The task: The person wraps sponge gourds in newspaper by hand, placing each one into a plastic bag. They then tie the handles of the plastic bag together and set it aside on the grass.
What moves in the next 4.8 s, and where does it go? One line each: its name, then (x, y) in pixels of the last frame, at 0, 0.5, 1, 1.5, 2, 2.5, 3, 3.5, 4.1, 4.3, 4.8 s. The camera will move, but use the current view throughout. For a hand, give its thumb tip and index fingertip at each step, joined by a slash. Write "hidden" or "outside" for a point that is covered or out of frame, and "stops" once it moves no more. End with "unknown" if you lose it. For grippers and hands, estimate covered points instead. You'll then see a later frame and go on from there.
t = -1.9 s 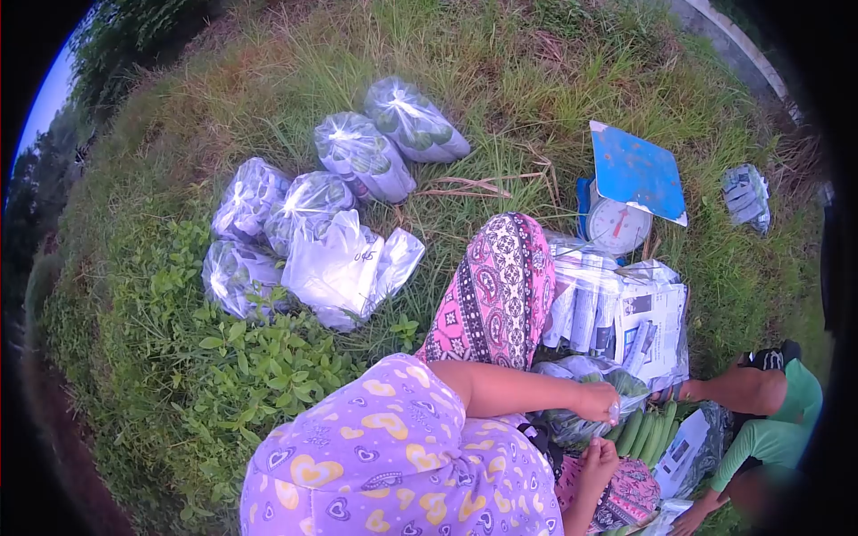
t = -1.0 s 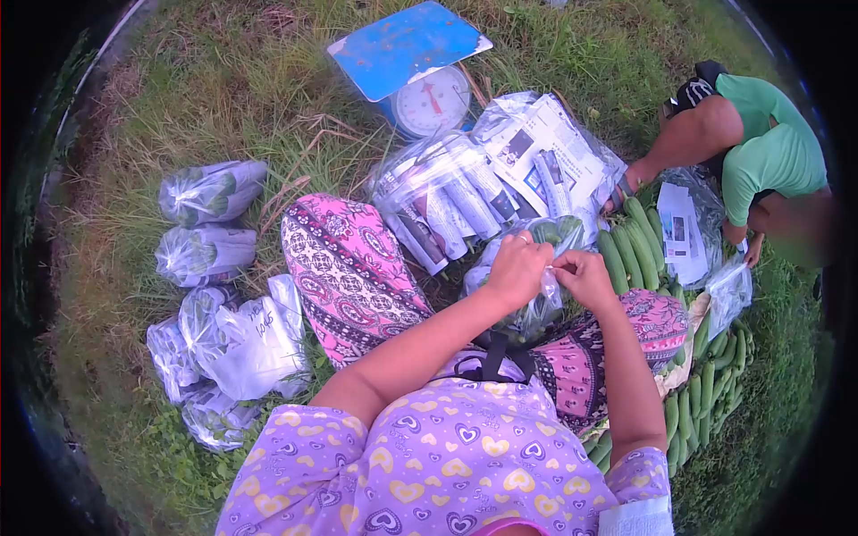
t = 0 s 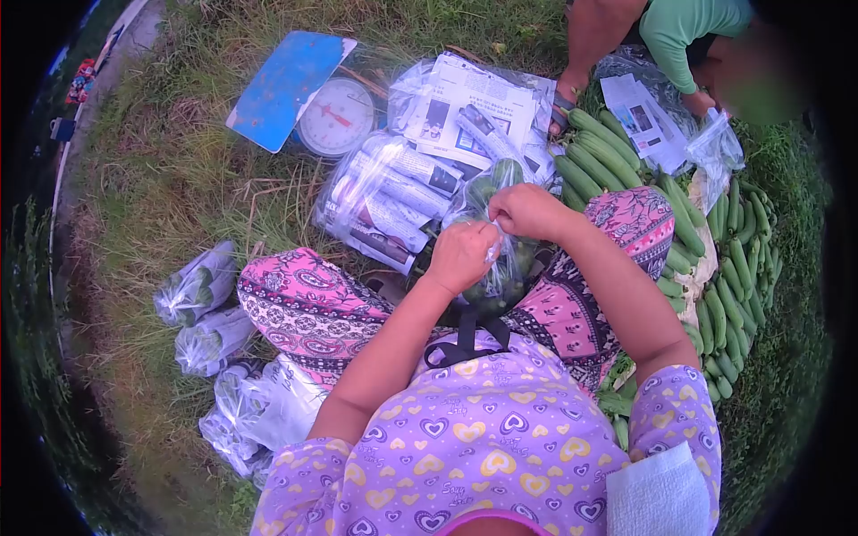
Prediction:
knotted clear plastic bag of gourds: (492, 239) (495, 241) (480, 239) (457, 241) (465, 238) (304, 245) (103, 335) (189, 367) (178, 343) hidden hidden
open clear plastic bag of wrapped gourds: (386, 201) (386, 201) (386, 201) (386, 201) (386, 201) (386, 201) (386, 201) (386, 201) (386, 201) (386, 201) (393, 180)
left hand: (499, 240)/(488, 241) (511, 255)/(493, 252) (500, 220)/(478, 206) (457, 216)/(445, 222) (491, 226)/(485, 228) (265, 175)/(276, 213) (67, 328)/(68, 324) (183, 376)/(179, 381) (170, 328)/(156, 329) (179, 226)/(166, 212) (385, 189)/(370, 175)
right hand: (504, 220)/(498, 217) (513, 193)/(508, 189) (523, 183)/(513, 196) (522, 186)/(499, 193) (495, 232)/(481, 243) (491, 178)/(485, 179) (431, 162)/(437, 161) (446, 126)/(458, 121) (517, 162)/(522, 142) (515, 152)/(528, 134) (491, 164)/(507, 149)

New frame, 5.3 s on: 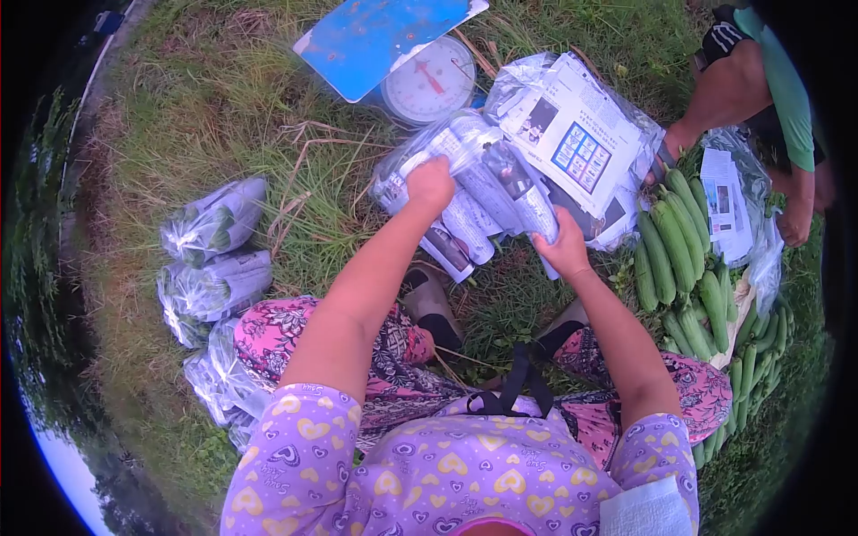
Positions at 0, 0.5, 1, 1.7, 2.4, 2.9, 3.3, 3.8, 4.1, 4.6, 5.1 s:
newspaper-wrapped sponge gourd: (520, 194) (488, 206) (474, 203) (486, 191) hidden hidden hidden hidden hidden hidden hidden
green sponge gourd: hidden hidden hidden hidden hidden (691, 369) (703, 336) (692, 333) (708, 344) (592, 130) (580, 142)
left hand: (450, 179)/(440, 167) (456, 183)/(453, 172) (461, 178)/(454, 171) (457, 170)/(460, 160) (470, 201)/(463, 163) (513, 230)/(520, 199) (537, 210)/(546, 184) (540, 178)/(554, 160) (538, 160)/(550, 145) (539, 167)/(554, 152) (553, 152)/(557, 151)
right hand: (535, 235)/(551, 207) (485, 240)/(490, 204) (470, 219)/(470, 182) (459, 213)/(461, 180) (685, 242)/(682, 211) (716, 393)/(717, 389) (705, 350)/(714, 339) (702, 324)/(684, 334) (716, 348)/(709, 342) (609, 164)/(614, 140) (590, 176)/(593, 170)

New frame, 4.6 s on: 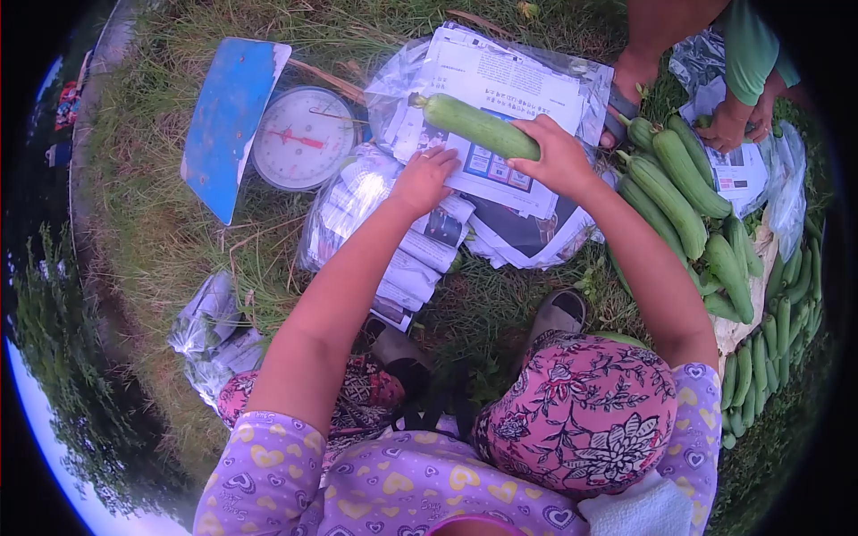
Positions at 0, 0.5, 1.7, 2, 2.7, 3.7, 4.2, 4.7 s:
green sponge gourd: (480, 127) (480, 142) (502, 134) (473, 133) (461, 169) (436, 202) (412, 196) (424, 193)
newspaper sheet with blue grid picture: (499, 118) (497, 119) (500, 117) (493, 109) (461, 169) (435, 203) (411, 197) (423, 195)
left hand: (444, 189)/(457, 163) (451, 168)/(457, 164) (469, 119)/(464, 111) (476, 144)/(482, 151) (471, 152)/(463, 143) (394, 163)/(384, 163) (405, 171)/(406, 169) (414, 167)/(414, 165)
right hand: (516, 165)/(518, 125) (501, 183)/(507, 171) (500, 148)/(493, 132) (499, 148)/(492, 123) (486, 191)/(493, 164) (479, 234)/(464, 190) (436, 216)/(429, 185) (449, 220)/(447, 182)

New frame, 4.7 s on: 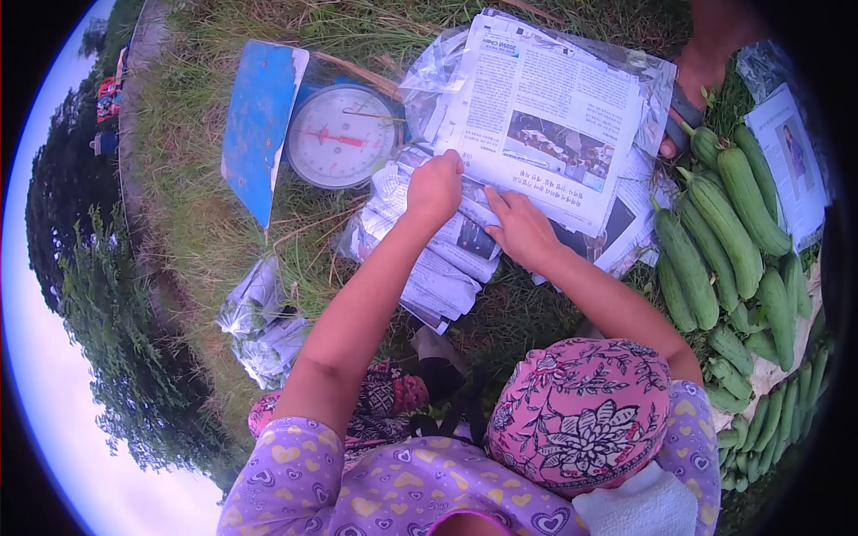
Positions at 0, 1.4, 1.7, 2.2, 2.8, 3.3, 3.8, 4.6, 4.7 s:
green sponge gourd: (729, 350) (729, 350) (729, 350) (729, 350) (729, 350) (735, 365) (743, 350) (547, 156) (542, 155)
left hand: (454, 171)/(454, 170) (526, 260)/(536, 235) (522, 226)/(536, 202) (541, 208)/(561, 175) (556, 191)/(567, 183) (536, 196)/(564, 173) (493, 190)/(517, 167) (496, 181)/(495, 178) (496, 178)/(494, 174)
right hand: (490, 230)/(489, 189) (726, 343)/(708, 330) (731, 344)/(711, 332) (732, 340)/(717, 336) (734, 342)/(721, 335) (731, 349)/(724, 344) (691, 370)/(722, 352) (584, 184)/(588, 162) (572, 209)/(577, 192)

